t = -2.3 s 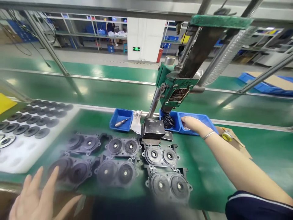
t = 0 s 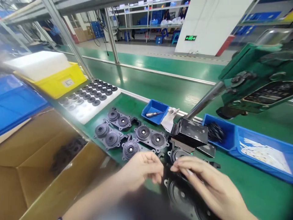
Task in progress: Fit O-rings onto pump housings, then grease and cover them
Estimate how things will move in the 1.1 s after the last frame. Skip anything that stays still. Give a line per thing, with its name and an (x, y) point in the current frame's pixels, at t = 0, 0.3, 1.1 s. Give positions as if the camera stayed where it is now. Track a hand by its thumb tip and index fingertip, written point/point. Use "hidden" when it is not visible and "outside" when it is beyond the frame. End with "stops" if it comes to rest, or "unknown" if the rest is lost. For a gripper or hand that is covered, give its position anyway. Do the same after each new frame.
left hand: (164, 166)/(159, 168) (145, 146)/(142, 149) (162, 158)/(159, 157)
right hand: (186, 171)/(177, 167) (181, 156)/(173, 149) (174, 159)/(172, 159)

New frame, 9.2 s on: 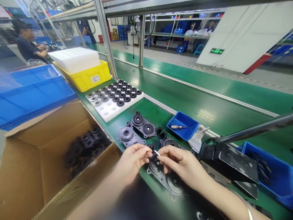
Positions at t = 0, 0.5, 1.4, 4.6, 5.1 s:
small white pin: (157, 153) (144, 150) (142, 153) hidden hidden
left hand: (149, 147)/(149, 150) (142, 145)/(142, 147) (142, 153)/(141, 147) unknown
right hand: (159, 156)/(158, 158) (145, 152)/(147, 157) (143, 153)/(147, 163) (283, 179)/(286, 179) unknown

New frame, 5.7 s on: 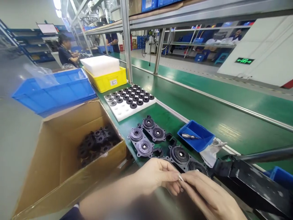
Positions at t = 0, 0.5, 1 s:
small white pin: (181, 178) (158, 150) (149, 145)
left hand: (181, 175)/(179, 178) (152, 149)/(152, 155) (146, 142)/(148, 144)
right hand: (190, 188)/(178, 178) (159, 153)/(156, 150) (154, 145)/(152, 145)

